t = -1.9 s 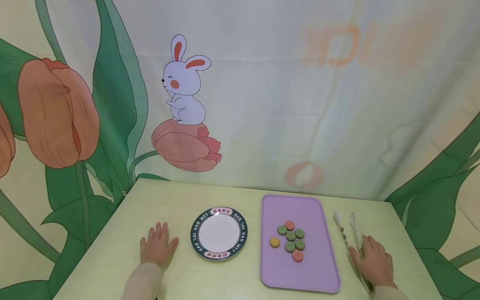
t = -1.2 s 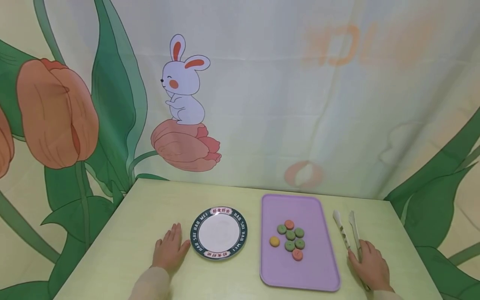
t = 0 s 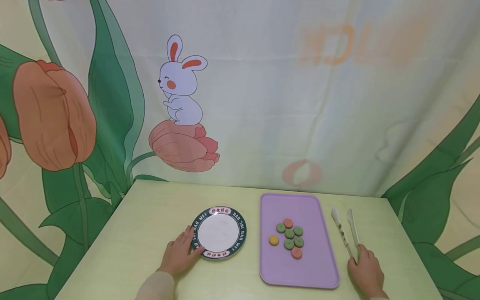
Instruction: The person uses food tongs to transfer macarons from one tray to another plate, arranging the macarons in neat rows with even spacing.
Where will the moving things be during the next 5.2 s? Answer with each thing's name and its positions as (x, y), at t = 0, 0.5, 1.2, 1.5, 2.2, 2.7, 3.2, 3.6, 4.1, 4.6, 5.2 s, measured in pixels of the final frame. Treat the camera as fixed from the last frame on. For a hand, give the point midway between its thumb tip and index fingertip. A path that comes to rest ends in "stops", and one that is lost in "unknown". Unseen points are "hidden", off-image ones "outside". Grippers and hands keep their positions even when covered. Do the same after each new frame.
white food tongs: (351, 243) (352, 244) (351, 244) (349, 242) (345, 238) (339, 237) (333, 237) (327, 235) (322, 234) (320, 233) (317, 233)
right hand: (339, 241) (339, 242) (339, 242) (338, 240) (335, 238) (331, 238) (325, 238) (322, 236) (317, 234) (315, 232) (313, 231)

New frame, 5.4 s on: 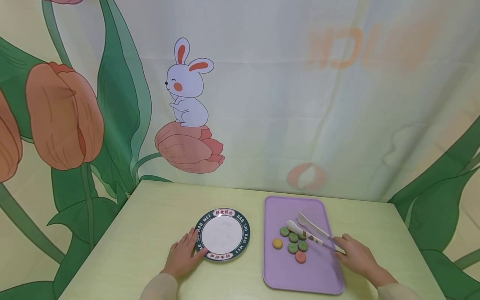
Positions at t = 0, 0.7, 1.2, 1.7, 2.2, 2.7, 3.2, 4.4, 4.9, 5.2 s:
white food tongs: (321, 238) (318, 237) (318, 237) (317, 237) (315, 236) (311, 232) (304, 232) (287, 231) (278, 232) (271, 232)
pink macaron: (292, 226) (292, 226) (294, 224) (294, 224) (292, 222) (287, 219) (280, 218) (262, 219) (254, 220) (247, 221)
right hand: (317, 235) (316, 235) (314, 237) (314, 237) (313, 236) (309, 232) (303, 230) (287, 227) (279, 227) (274, 227)

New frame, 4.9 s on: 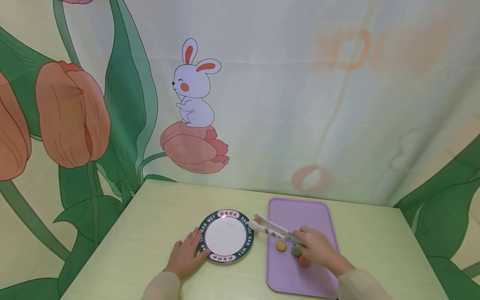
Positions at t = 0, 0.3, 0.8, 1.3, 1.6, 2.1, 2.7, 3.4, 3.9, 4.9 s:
white food tongs: (282, 234) (275, 234) (268, 233) (262, 232) (259, 231) (253, 230) (248, 229) (243, 230) (243, 229) (251, 232)
pink macaron: (258, 222) (251, 223) (245, 223) (239, 223) (235, 223) (231, 221) (227, 221) (223, 222) stops
right hand: (283, 230) (278, 230) (271, 232) (266, 229) (262, 227) (258, 227) (253, 226) (249, 226) (249, 226) (259, 227)

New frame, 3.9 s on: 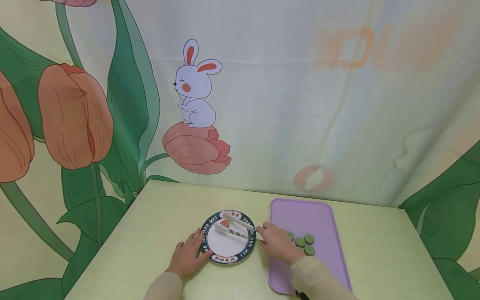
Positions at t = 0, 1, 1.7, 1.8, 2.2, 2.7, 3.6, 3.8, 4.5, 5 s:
white food tongs: (245, 230) (253, 233) (263, 238) (264, 238) (272, 240) (283, 244) (299, 251) (302, 252) (307, 256) (309, 256)
right hand: (251, 226) (261, 228) (267, 235) (269, 236) (276, 237) (287, 241) (300, 248) (303, 249) (308, 254) (311, 254)

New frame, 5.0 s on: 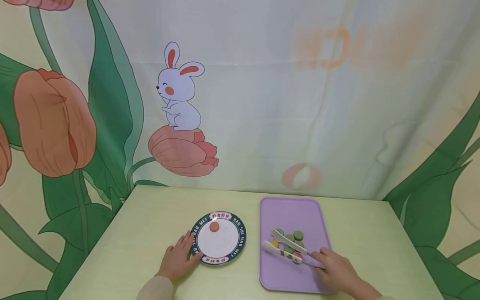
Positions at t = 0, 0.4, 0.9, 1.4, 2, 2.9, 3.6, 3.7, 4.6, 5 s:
white food tongs: (298, 253) (298, 252) (299, 251) (300, 251) (298, 244) (288, 238) (278, 235) (276, 235) (263, 233) (257, 232)
yellow macaron: (275, 243) (275, 243) (275, 243) (275, 242) (273, 235) (263, 227) (253, 225) (252, 225) (239, 226) (234, 226)
right hand: (300, 251) (301, 250) (303, 250) (303, 249) (301, 243) (291, 235) (283, 232) (282, 232) (269, 230) (262, 228)

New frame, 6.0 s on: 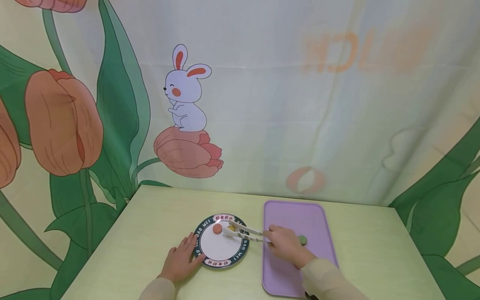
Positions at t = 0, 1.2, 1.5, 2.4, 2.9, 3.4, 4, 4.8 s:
white food tongs: (253, 234) (245, 234) (245, 235) (255, 228) (259, 231) (267, 235) (277, 238) (287, 241)
right hand: (258, 229) (251, 230) (251, 230) (261, 224) (268, 226) (274, 230) (284, 234) (290, 236)

